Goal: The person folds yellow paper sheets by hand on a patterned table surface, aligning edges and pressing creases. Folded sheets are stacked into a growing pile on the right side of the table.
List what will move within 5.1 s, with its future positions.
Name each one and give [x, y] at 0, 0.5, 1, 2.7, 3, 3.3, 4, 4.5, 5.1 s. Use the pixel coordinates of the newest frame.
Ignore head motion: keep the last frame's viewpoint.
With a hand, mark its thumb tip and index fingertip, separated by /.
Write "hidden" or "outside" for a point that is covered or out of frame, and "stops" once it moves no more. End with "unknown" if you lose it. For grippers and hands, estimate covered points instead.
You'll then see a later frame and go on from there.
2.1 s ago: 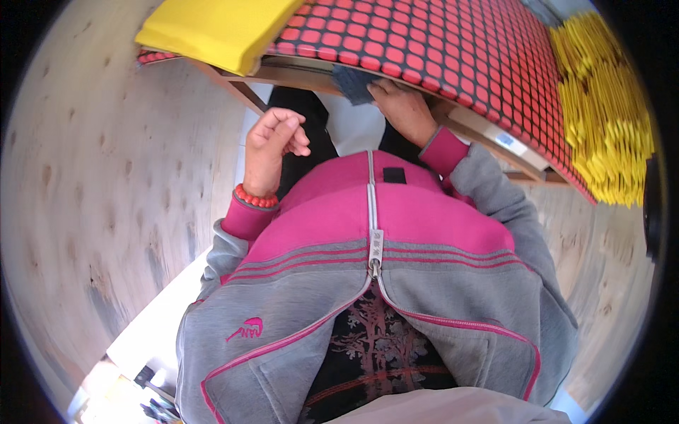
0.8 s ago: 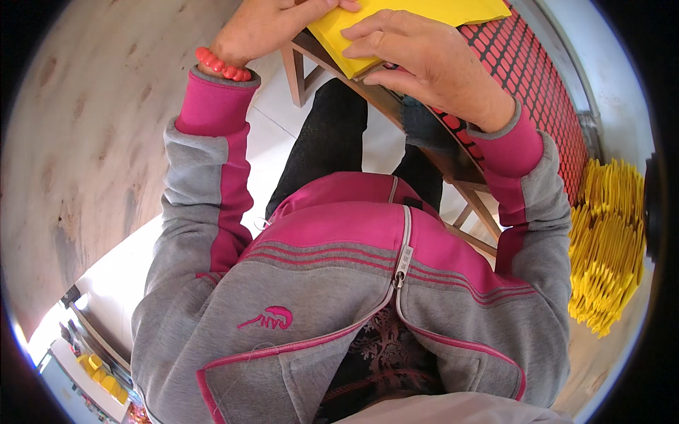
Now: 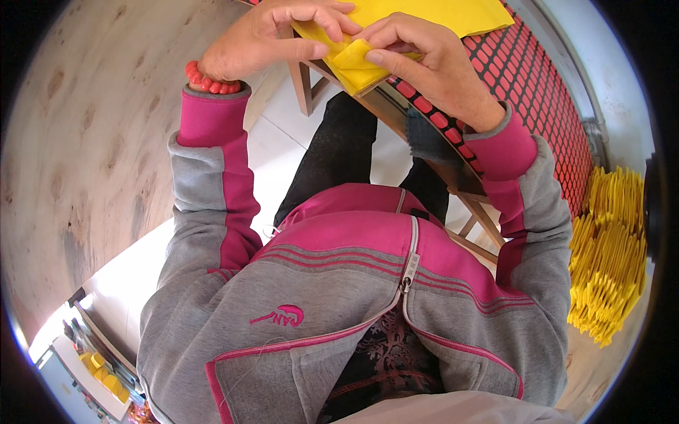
stack of flat yellow paper sheets: [373, 19] [372, 15] [372, 12] [377, 16] [374, 4] [356, 9] outside outside [366, 1]
left hand: [322, 54]/[337, 41] [346, 50]/[353, 40] [339, 32]/[334, 27] [315, 20]/[329, 23] [322, 25]/[337, 28] [312, 24]/[332, 28] [319, 39]/[327, 33] [327, 36]/[323, 30] [316, 22]/[317, 16]
right hand: [373, 57]/[370, 48] [370, 59]/[370, 46] [375, 56]/[379, 45] [428, 150]/[434, 147] [404, 177]/[413, 173] [372, 68]/[369, 36] [370, 48]/[376, 33] [377, 53]/[396, 35] [374, 61]/[382, 46]

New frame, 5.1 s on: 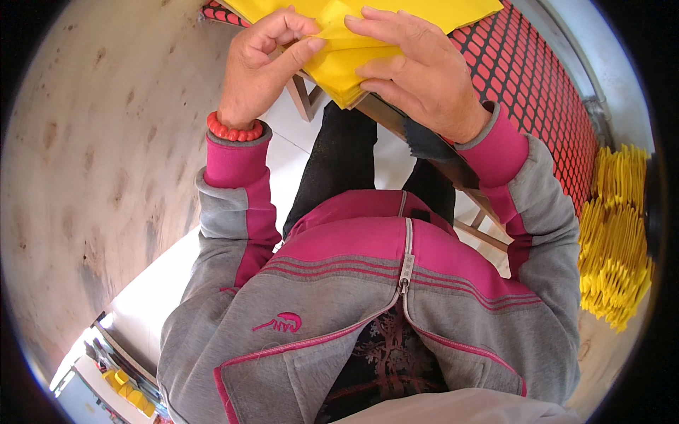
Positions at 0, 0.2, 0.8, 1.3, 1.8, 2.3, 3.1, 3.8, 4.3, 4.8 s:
stack of flat yellow paper sheets: [355, 28] [350, 28] [346, 16] [352, 21] [346, 20] [350, 21] stops
left hand: [308, 44]/[308, 37] [311, 48]/[311, 37] [314, 33]/[299, 34] [315, 54]/[319, 48] [316, 43]/[311, 35] [299, 52]/[310, 45] [306, 52]/[312, 52] [315, 59]/[313, 55] [321, 66]/[313, 56] [321, 70]/[318, 56]
right hand: [371, 81]/[378, 66] [369, 80]/[374, 67] [369, 71]/[379, 64] [365, 57]/[376, 48] [371, 69]/[376, 52] [370, 63]/[381, 49] [369, 62]/[380, 50] [370, 67]/[385, 45] [366, 67]/[374, 52] [371, 67]/[379, 55]

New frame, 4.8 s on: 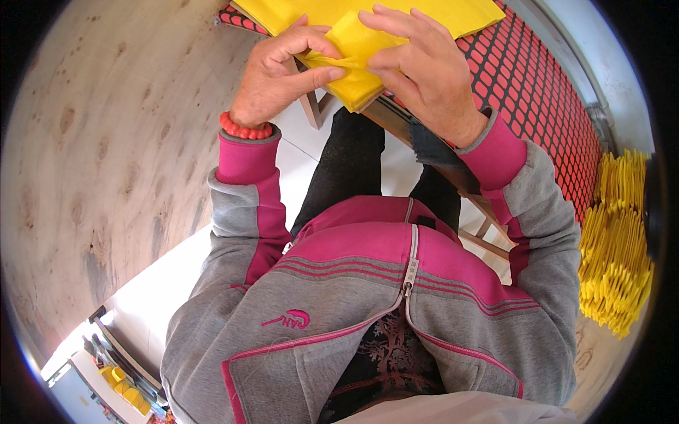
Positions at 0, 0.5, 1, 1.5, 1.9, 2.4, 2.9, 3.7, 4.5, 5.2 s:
stack of flat yellow paper sheets: [361, 30] [362, 22] [361, 20] [360, 19] [359, 19] [361, 22] [370, 27] [376, 22] [366, 32] [360, 35]
left hand: [331, 75]/[329, 61] [332, 71]/[330, 63] [331, 73]/[332, 65] [331, 73]/[335, 65] [330, 72]/[333, 65] [333, 72]/[333, 64] [331, 67]/[329, 60] [325, 38]/[321, 31] [326, 54]/[339, 50] [333, 62]/[325, 59]
right hand: [378, 72]/[386, 61] [385, 63]/[391, 42] [387, 62]/[383, 45] [383, 67]/[382, 51] [382, 70]/[384, 57] [384, 68]/[389, 46] [387, 197]/[396, 187] [428, 159]/[432, 151] [372, 104]/[369, 81] [376, 79]/[380, 61]

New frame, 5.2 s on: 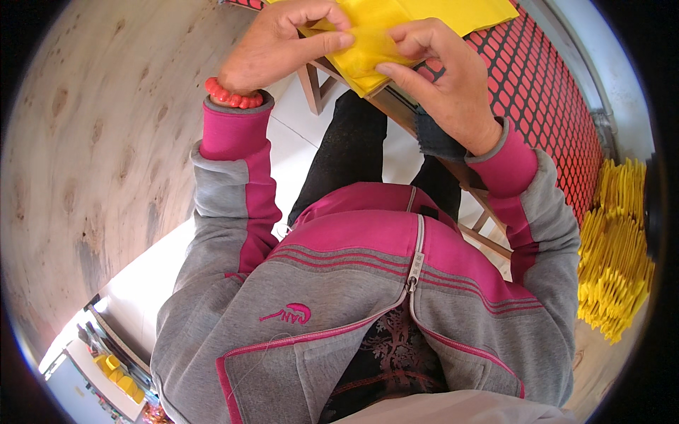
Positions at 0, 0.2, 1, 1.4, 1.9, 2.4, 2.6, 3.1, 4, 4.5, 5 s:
left hand: [345, 45]/[338, 41] [346, 35]/[336, 35] [344, 38]/[337, 37] [342, 38]/[336, 37] [329, 42]/[334, 34] [342, 46]/[333, 42] [343, 45]/[332, 43] [343, 44]/[332, 40] [341, 33]/[337, 37] [342, 32]/[339, 34] [339, 26]/[342, 33]

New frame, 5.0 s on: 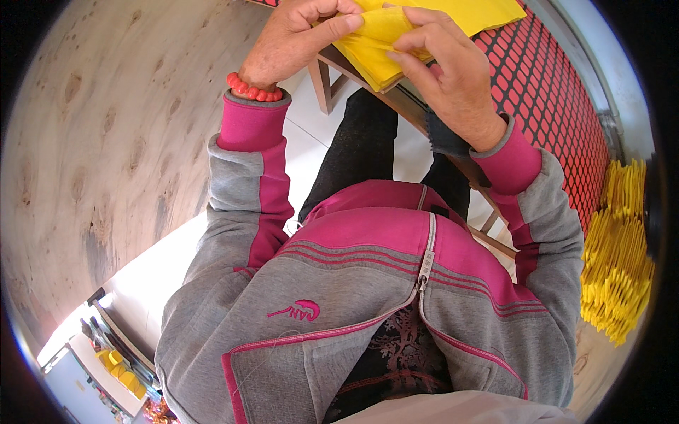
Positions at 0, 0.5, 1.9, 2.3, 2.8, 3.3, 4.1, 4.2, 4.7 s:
stack of flat yellow paper sheets: [386, 19] [385, 25] [397, 16] [411, 20] [398, 14] [394, 17] stops
left hand: [354, 23]/[357, 30] [365, 57]/[362, 33] [331, 13]/[343, 17] [355, 13]/[370, 15] [348, 34]/[364, 22] [361, 29]/[354, 25] [358, 44]/[353, 32] [361, 40]/[354, 34] [363, 31]/[357, 28]
right hand: [401, 55]/[407, 46] [407, 44]/[414, 35] [450, 154]/[457, 142] [436, 132]/[437, 114] [404, 65]/[403, 53] [407, 61]/[417, 48] [403, 62]/[412, 50] [404, 65]/[417, 49] [406, 61]/[406, 38]

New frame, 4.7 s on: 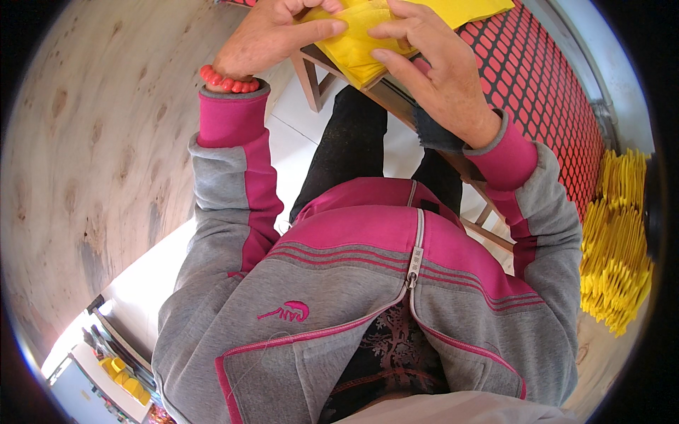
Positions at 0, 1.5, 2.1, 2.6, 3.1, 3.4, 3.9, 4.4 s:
stack of flat yellow paper sheets: [368, 16] [370, 15] [368, 17] [364, 22] [383, 9] [384, 9] [378, 14] [370, 14]
left hand: [342, 29]/[335, 25] [345, 28]/[338, 23] [345, 31]/[337, 28] [345, 24]/[339, 23] [334, 2]/[331, 3] outside [327, 25]/[341, 22] [336, 35]/[328, 30]
right hand: [385, 56]/[383, 33] [381, 58]/[392, 51] [380, 56]/[387, 46] [383, 63]/[395, 52] [435, 143]/[437, 138] [426, 159]/[429, 144] [386, 68]/[381, 52] [386, 55]/[392, 43]

